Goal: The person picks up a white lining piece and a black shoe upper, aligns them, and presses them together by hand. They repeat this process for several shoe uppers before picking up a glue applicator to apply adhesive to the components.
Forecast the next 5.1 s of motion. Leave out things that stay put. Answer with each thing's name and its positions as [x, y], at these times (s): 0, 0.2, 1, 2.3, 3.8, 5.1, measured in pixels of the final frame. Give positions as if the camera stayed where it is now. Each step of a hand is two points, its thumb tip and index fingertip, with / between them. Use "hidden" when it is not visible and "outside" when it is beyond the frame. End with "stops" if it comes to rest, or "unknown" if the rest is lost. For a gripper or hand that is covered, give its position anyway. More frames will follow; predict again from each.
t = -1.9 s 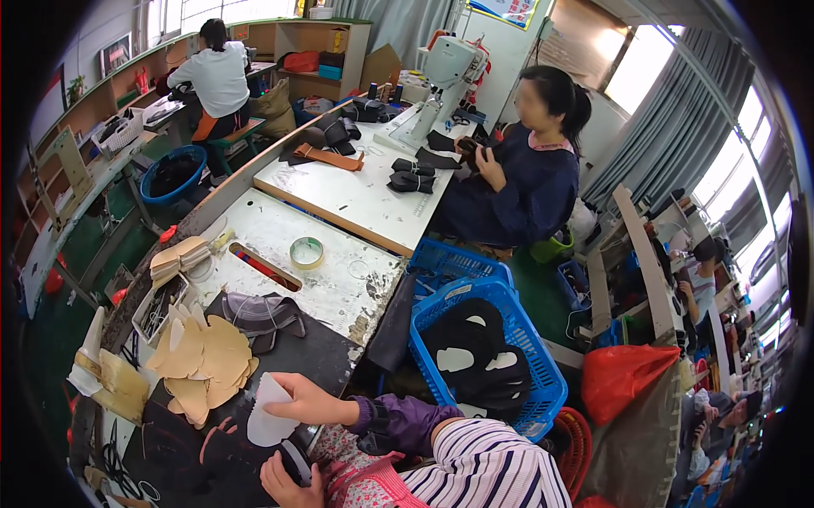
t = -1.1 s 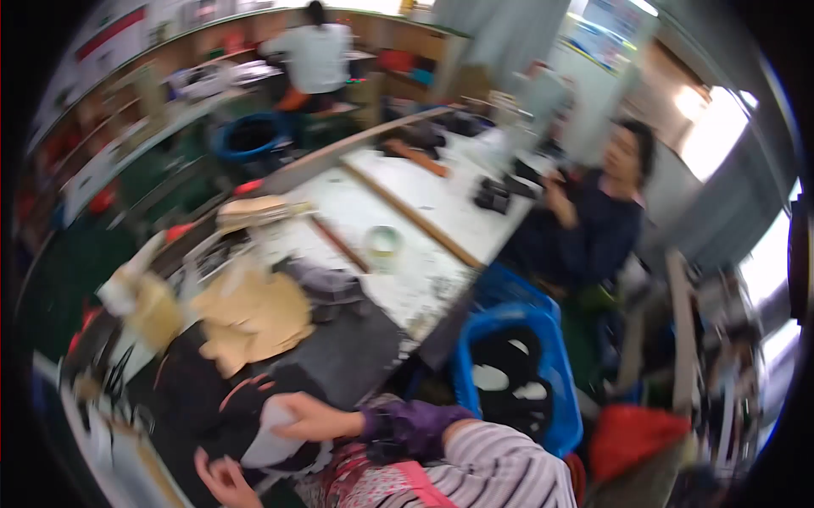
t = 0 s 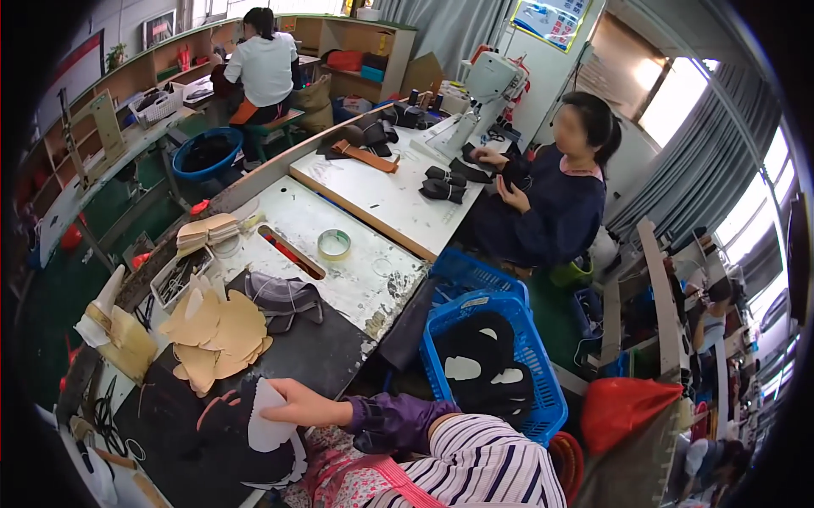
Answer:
white serrated lining piece: [267, 418] [265, 408] [271, 453] [269, 448] [269, 448] hidden
white serrated lining piece: hidden hidden hidden hidden [234, 331] [304, 396]
black shoe upper: hidden hidden [166, 418] [161, 400] [169, 412] [244, 426]
right hand: [262, 412]/[256, 404] [260, 404]/[252, 393] [270, 425]/[272, 419] [241, 353]/[244, 342] [251, 338]/[250, 338] [292, 438]/[299, 436]

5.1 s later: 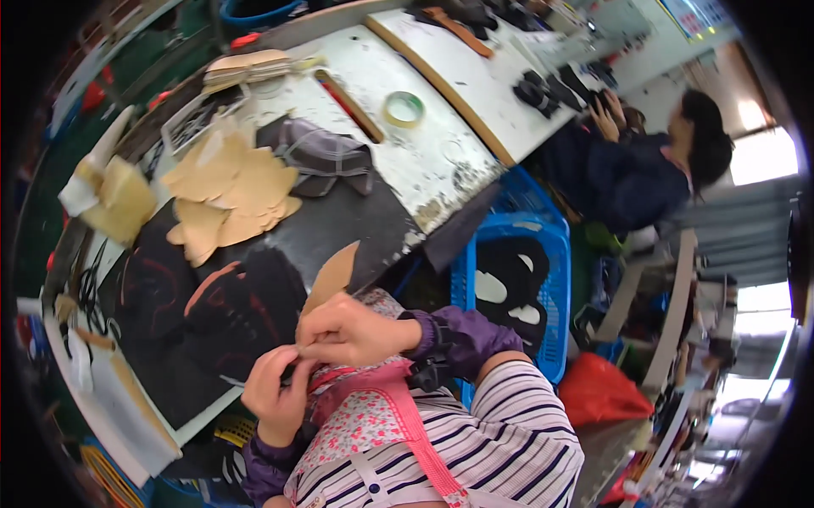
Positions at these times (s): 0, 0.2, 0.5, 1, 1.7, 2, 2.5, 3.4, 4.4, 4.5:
white serrated lining piece: [327, 290] [323, 296] [303, 352] [338, 345] [284, 344] [284, 345] [285, 346] hidden hidden hidden
white serrated lining piece: hidden hidden hidden hidden hidden hidden hidden [240, 172] [280, 178] [250, 209]
black shoe upper: [150, 295] [150, 295] [150, 295] [150, 295] [150, 295] [150, 295] [155, 280] [228, 336] [245, 349] [245, 349]
left hand: [306, 359]/[291, 351] [304, 368]/[291, 358] [281, 379]/[274, 373] [309, 379]/[314, 366] [252, 362]/[253, 374] [217, 358]/[209, 372] [198, 312]/[171, 288] [270, 369]/[255, 345] [268, 221]/[251, 194] [235, 235]/[221, 206]
right hand: [303, 351]/[312, 347] [310, 368]/[321, 365] [346, 338]/[368, 330] [358, 347]/[353, 338] [287, 341]/[287, 331] [293, 282]/[314, 268] [204, 187]/[203, 166] [213, 179]/[222, 162] [307, 182]/[313, 152] [284, 210]/[290, 172]

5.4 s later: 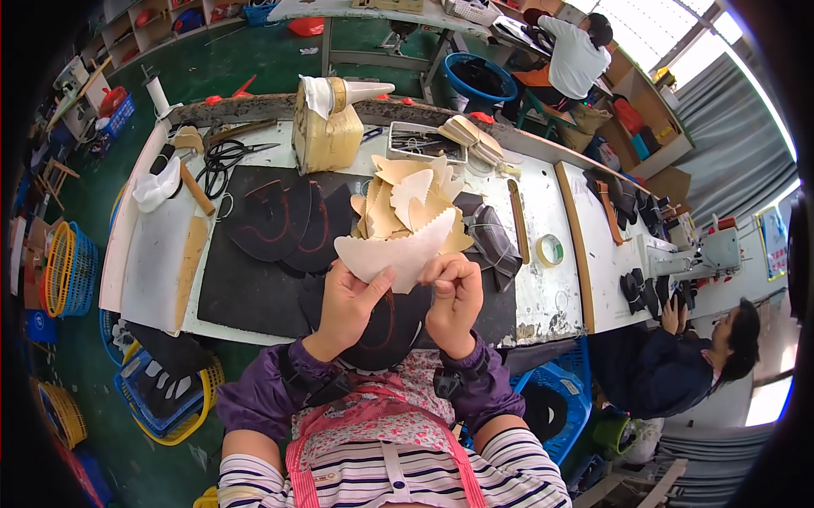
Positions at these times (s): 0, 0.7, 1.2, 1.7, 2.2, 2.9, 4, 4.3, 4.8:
white serrated lining piece: [397, 257] [414, 307] [378, 293] [375, 319] [371, 347] [397, 332] [382, 347] stops
white serrated lining piece: hidden hidden hidden hidden hidden hidden [430, 212] [421, 197] [439, 197]
black shoe upper: [267, 218] [267, 218] [267, 218] [267, 218] [267, 218] [267, 218] [266, 216] [261, 224] [283, 240]
left hand: [389, 272]/[387, 254] [393, 316]/[396, 282] [395, 324]/[393, 305] [384, 330]/[368, 321] [361, 312]/[370, 313] [357, 335]/[350, 323] [293, 248]/[280, 231] [292, 258]/[285, 235] [307, 285]/[311, 265]
right hand: [437, 274]/[440, 278] [473, 313]/[471, 308] [414, 315]/[415, 319] [375, 315]/[359, 315] [363, 314]/[356, 309] [411, 329]/[416, 320] [421, 233]/[436, 216] [416, 236]/[431, 211] [436, 215]/[446, 211]

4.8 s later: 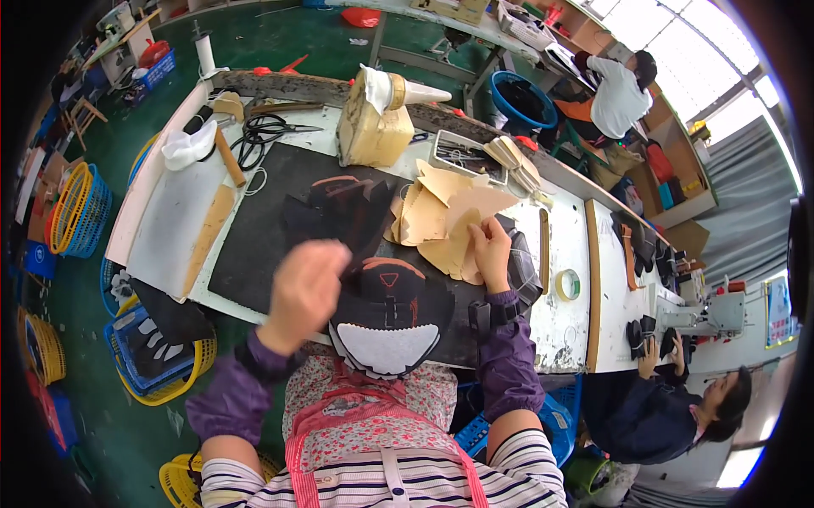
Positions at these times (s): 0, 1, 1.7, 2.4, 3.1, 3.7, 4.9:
white serrated lining piece: [476, 213] [476, 259] [490, 295] [466, 253] [440, 323] [426, 326] [387, 348]
black shoe upper: [328, 229] [435, 327] [435, 327] [385, 318] [386, 304] stops
left hand: [335, 277]/[345, 258] [492, 238]/[478, 232] [484, 295]/[476, 290] [392, 360]/[392, 333] [436, 371]/[435, 350] [422, 380]/[423, 370] [351, 339]/[345, 331]
right hand: [470, 230]/[480, 229] [501, 287]/[502, 283] [505, 316]/[506, 318] [465, 313]/[459, 311] [441, 357]/[442, 360] [426, 379]/[440, 385] [412, 353]/[414, 343]

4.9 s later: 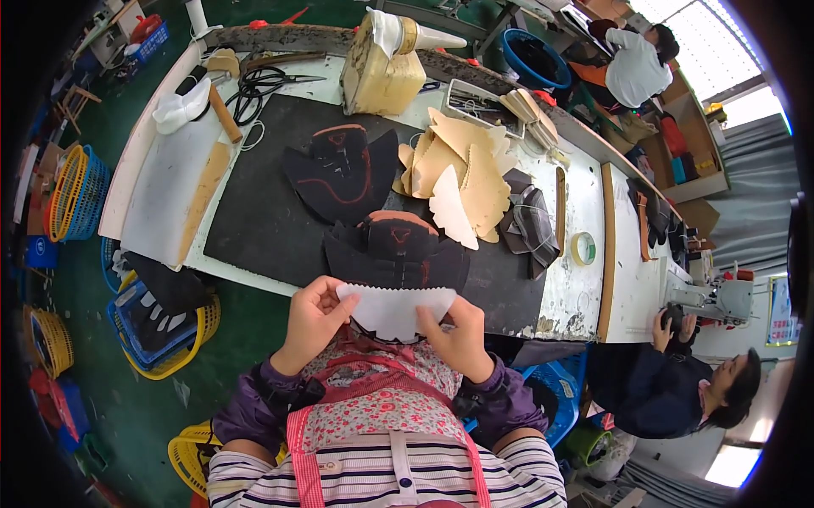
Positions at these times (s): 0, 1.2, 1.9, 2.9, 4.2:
white serrated lining piece: [452, 208] [550, 197] [437, 211] stops
black shoe upper: [341, 171] [350, 167] [401, 293] [405, 289] [389, 285]
left hand: [356, 301]/[349, 293] [347, 193]/[360, 174] [395, 286]/[388, 273] [397, 307]/[395, 295] [352, 310]/[348, 298]
right hand: [422, 316]/[425, 305] [549, 229]/[545, 234] [450, 263]/[443, 264] [444, 263]/[439, 264] [437, 269]/[436, 266]

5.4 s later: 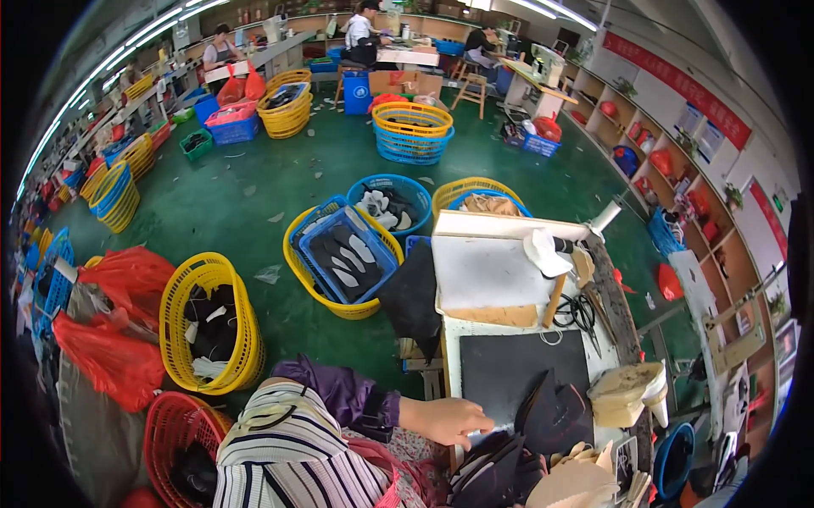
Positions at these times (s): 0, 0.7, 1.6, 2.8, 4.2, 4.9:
white serrated lining piece: [572, 488] hidden outside [496, 507] outside outside
black shoe upper: [555, 413] [555, 413] [555, 413] [555, 413] [531, 471] [520, 492]
left hand: [466, 450]/[477, 437] outside outside [484, 467]/[485, 450] [488, 481]/[498, 482] outside
right hand: outside/[522, 506] [512, 493]/[509, 494] outside outside outside [559, 501]/outside

